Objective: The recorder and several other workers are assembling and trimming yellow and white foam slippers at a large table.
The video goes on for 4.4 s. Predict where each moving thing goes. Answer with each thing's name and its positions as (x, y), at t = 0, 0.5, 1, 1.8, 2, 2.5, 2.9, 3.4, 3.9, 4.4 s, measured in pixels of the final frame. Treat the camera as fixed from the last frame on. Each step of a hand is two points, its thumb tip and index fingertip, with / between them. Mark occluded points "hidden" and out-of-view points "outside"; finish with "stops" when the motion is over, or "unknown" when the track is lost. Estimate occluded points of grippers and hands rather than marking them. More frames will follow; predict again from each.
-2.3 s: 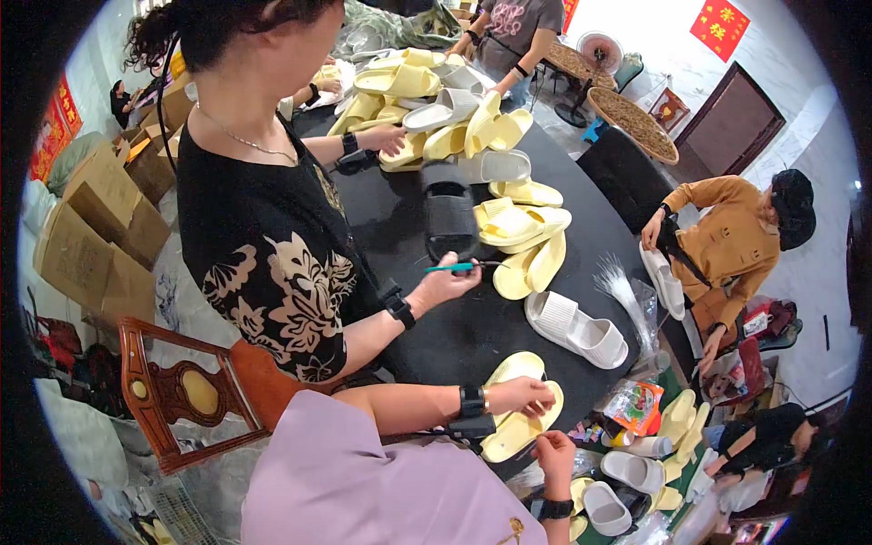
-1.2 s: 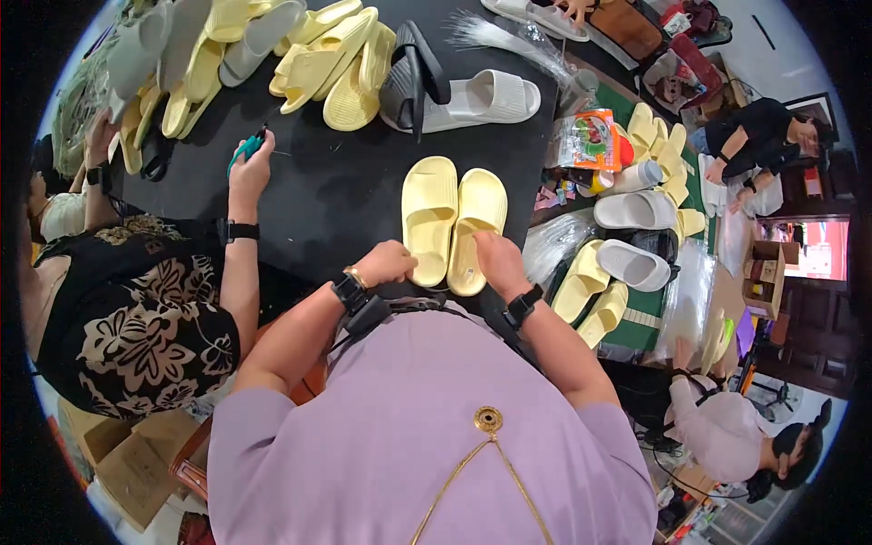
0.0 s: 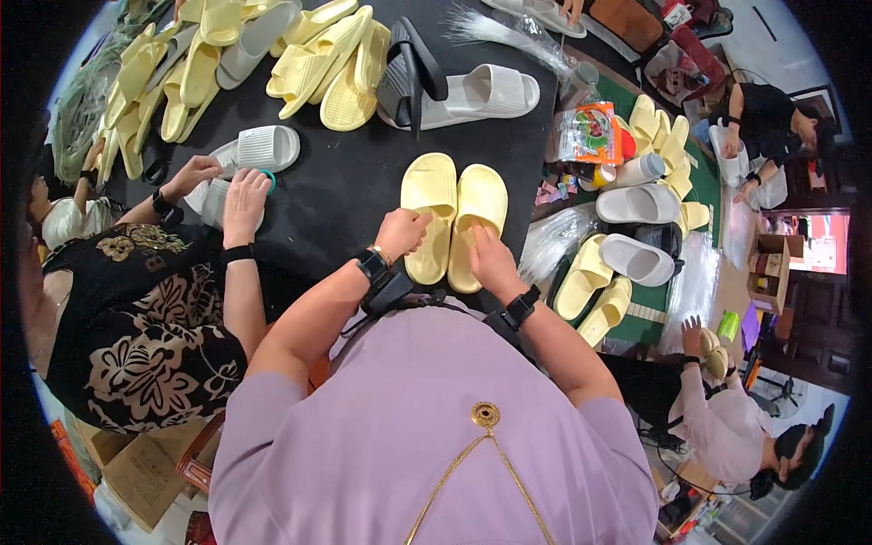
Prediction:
yellow foam slipper: (478, 225) (478, 225) (478, 226) (476, 231) (477, 244) (473, 250) stops
left hand: (429, 216)/(423, 235) (417, 167)/(403, 171) (416, 161)/(412, 159) (478, 186)/(480, 187) (475, 205)/(474, 206) (480, 197)/(483, 197) (472, 197)/(472, 182) (472, 196)/(473, 189) stops
right hand: (474, 249)/(473, 227) (476, 245)/(479, 223) (475, 241)/(477, 230) (468, 247)/(475, 225) (477, 271)/(478, 253) (488, 202)/(487, 189) (486, 201)/(486, 200) (482, 202)/(482, 202) stops

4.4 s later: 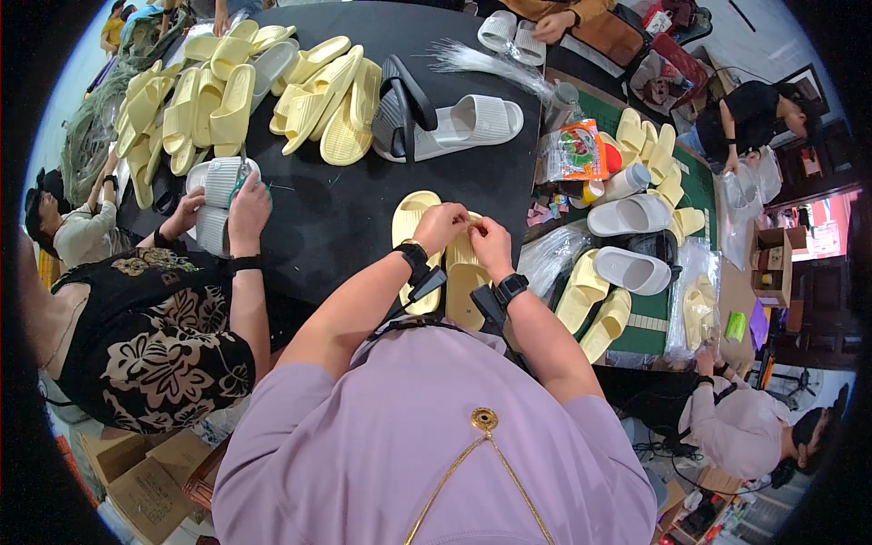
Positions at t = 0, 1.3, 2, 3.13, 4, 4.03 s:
yellow foam slipper: (465, 271) (470, 274) (469, 269) (465, 285) (465, 256) (465, 254)
left hand: (464, 224)/(464, 218) (479, 222)/(474, 222) (479, 216)/(477, 214) (471, 226)/(469, 224) (414, 136)/(386, 117) (408, 133)/(382, 116)
right hand: (472, 227)/(473, 226) (482, 226)/(485, 228) (484, 219)/(485, 218) (476, 227)/(477, 221) (431, 273)/(452, 279) (433, 270)/(451, 277)

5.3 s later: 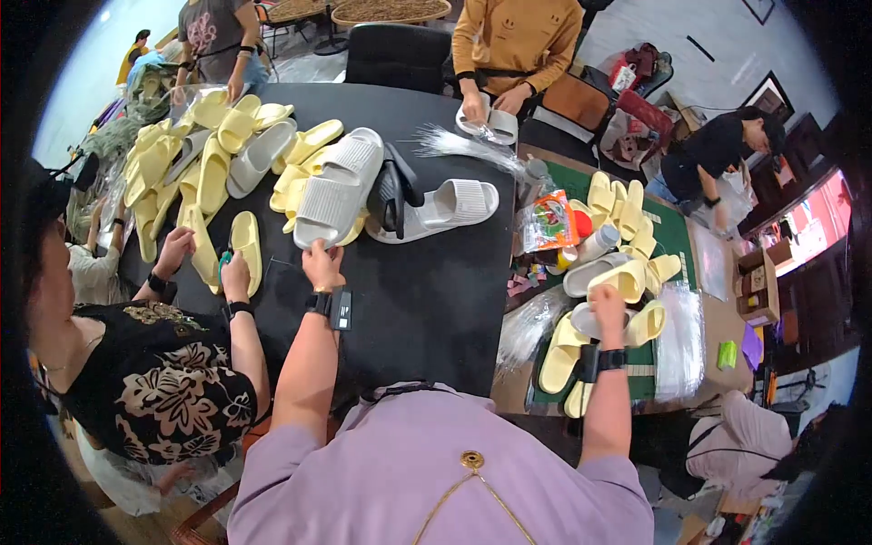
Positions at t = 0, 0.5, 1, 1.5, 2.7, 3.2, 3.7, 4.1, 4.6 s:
yellow foam slipper: (620, 282) (667, 353) stops
yellow foam slipper: (642, 324) (667, 369) stops
white foam slipper: (328, 211) (411, 290) (371, 274) (426, 300) (419, 317) (411, 324) stops
white foam slipper: (354, 161) (482, 299) (494, 322) (472, 319) (461, 331) stops
left hand: (320, 238)/(318, 236) (366, 287)/(371, 282) (327, 245)/(324, 233) (420, 293)/(406, 264) (394, 316)/(393, 292) (398, 317)/(398, 292) (424, 309)/(430, 297) (455, 322)/(464, 312) (472, 351)/(488, 343)
right hand: (597, 289)/(594, 293) (523, 282)/(509, 281) (546, 304)/(542, 308) (488, 306)/(506, 276) (529, 351)/(531, 356) (531, 355)/(534, 359) (537, 347)/(537, 352) (527, 366)/(528, 375) (476, 374)/(480, 381)

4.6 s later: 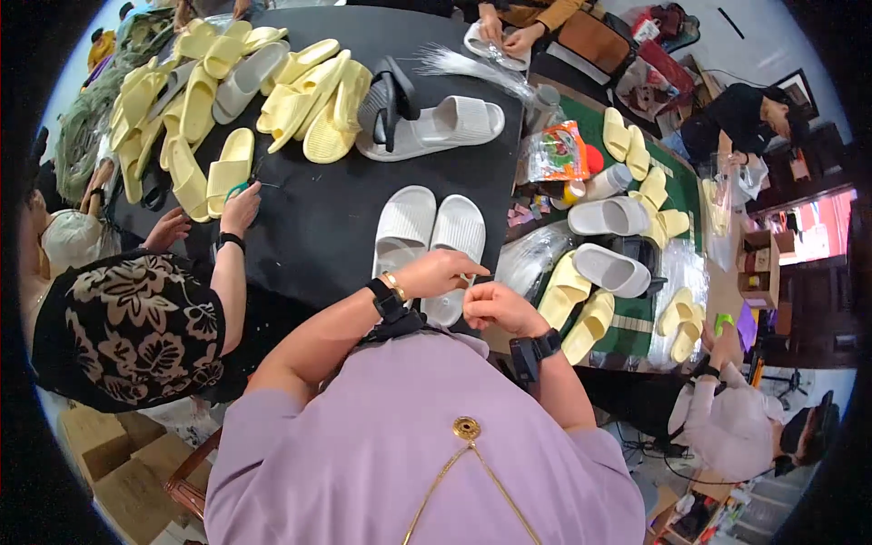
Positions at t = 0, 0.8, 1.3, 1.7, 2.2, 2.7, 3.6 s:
thin clear plastic tie: (467, 281) (360, 196) (366, 203) hidden hidden hidden hidden
left hand: (463, 282)/(481, 274) (399, 206)/(404, 213) (394, 218)/(399, 231) (400, 276)/(393, 289) (404, 250)/(397, 254) (417, 263)/(403, 265) (401, 198)/(385, 202)
right hand: (466, 307)/(471, 315) (464, 274)/(449, 282) (471, 271)/(465, 267) (457, 310)/(451, 306) (457, 285)/(453, 281) (450, 270)/(446, 255) (485, 230)/(486, 229)

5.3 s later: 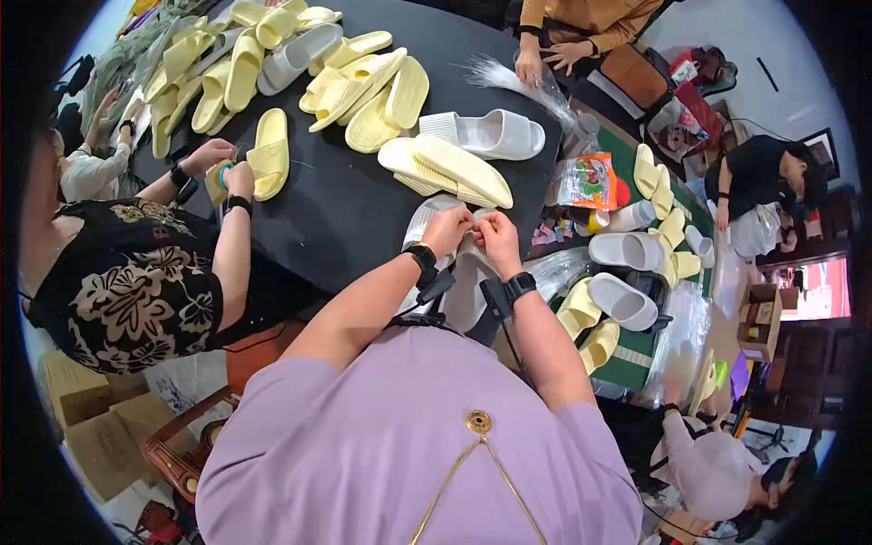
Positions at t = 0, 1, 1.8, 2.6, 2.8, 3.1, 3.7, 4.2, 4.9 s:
white foam slipper: (426, 234) (426, 234) (426, 234) (423, 237) (420, 236) (415, 245) (395, 241) (393, 244) (404, 256)
left hand: (470, 223)/(471, 221) (470, 232)/(470, 223) (468, 229)/(470, 221) (451, 228)/(451, 226) (449, 230)/(448, 227) (447, 218)/(446, 216) (441, 195)/(436, 192) (437, 194)/(437, 192) (450, 200)/(446, 200)
right hand: (481, 219)/(479, 221) (474, 230)/(477, 242) (474, 232)/(473, 234) (463, 228)/(462, 232) (457, 229)/(456, 233) (463, 224)/(463, 216) (472, 280)/(476, 254) (466, 281)/(470, 255) (466, 280)/(469, 251)

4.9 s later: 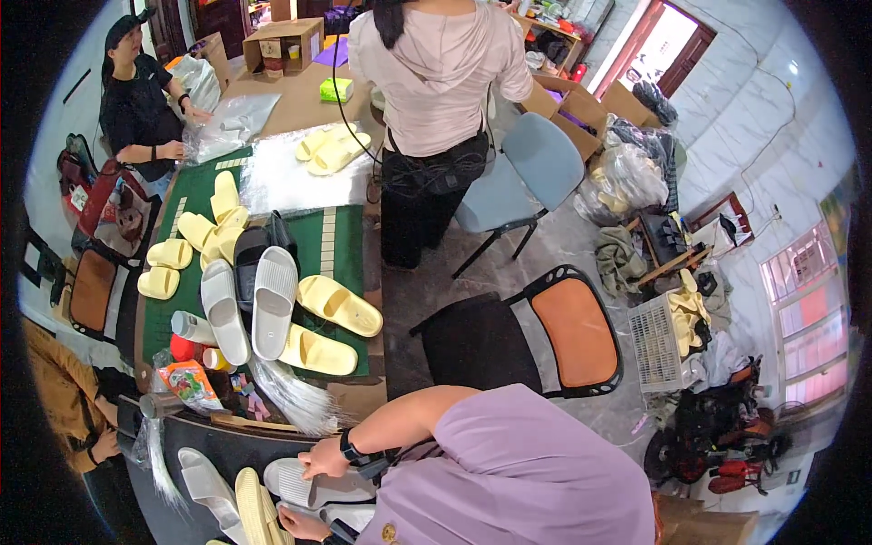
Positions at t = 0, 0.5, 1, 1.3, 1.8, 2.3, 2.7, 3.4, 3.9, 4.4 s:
white foam slipper: (343, 519) (344, 523) (348, 523) (344, 520) (358, 511) (336, 514) (312, 478) (239, 314) stops
white foam slipper: (317, 482) (318, 484) (320, 484) (319, 483) (321, 479) (318, 473) (305, 427) (284, 253) stops
nested pair of yellow slippers: (258, 510) (258, 510) (258, 510) (258, 510) (258, 510) (258, 510) (270, 516) (280, 513) (305, 503) (308, 488)
left hand: (280, 509)/(281, 507) (283, 517)/(281, 518) (289, 516)/(285, 516) (291, 513)/(288, 513) (300, 510)/(297, 508) (334, 534)/(330, 534) outside outside outside (286, 536)/(291, 532)
right hand: (330, 471)/(306, 478) (333, 476)/(308, 479) (330, 477)/(303, 476) (331, 473)/(304, 474) (330, 465)/(311, 465) (335, 507)/(336, 490) (319, 460)/(324, 449) (269, 386)/(250, 373) (304, 453)/(300, 453) (319, 443)/(313, 438)

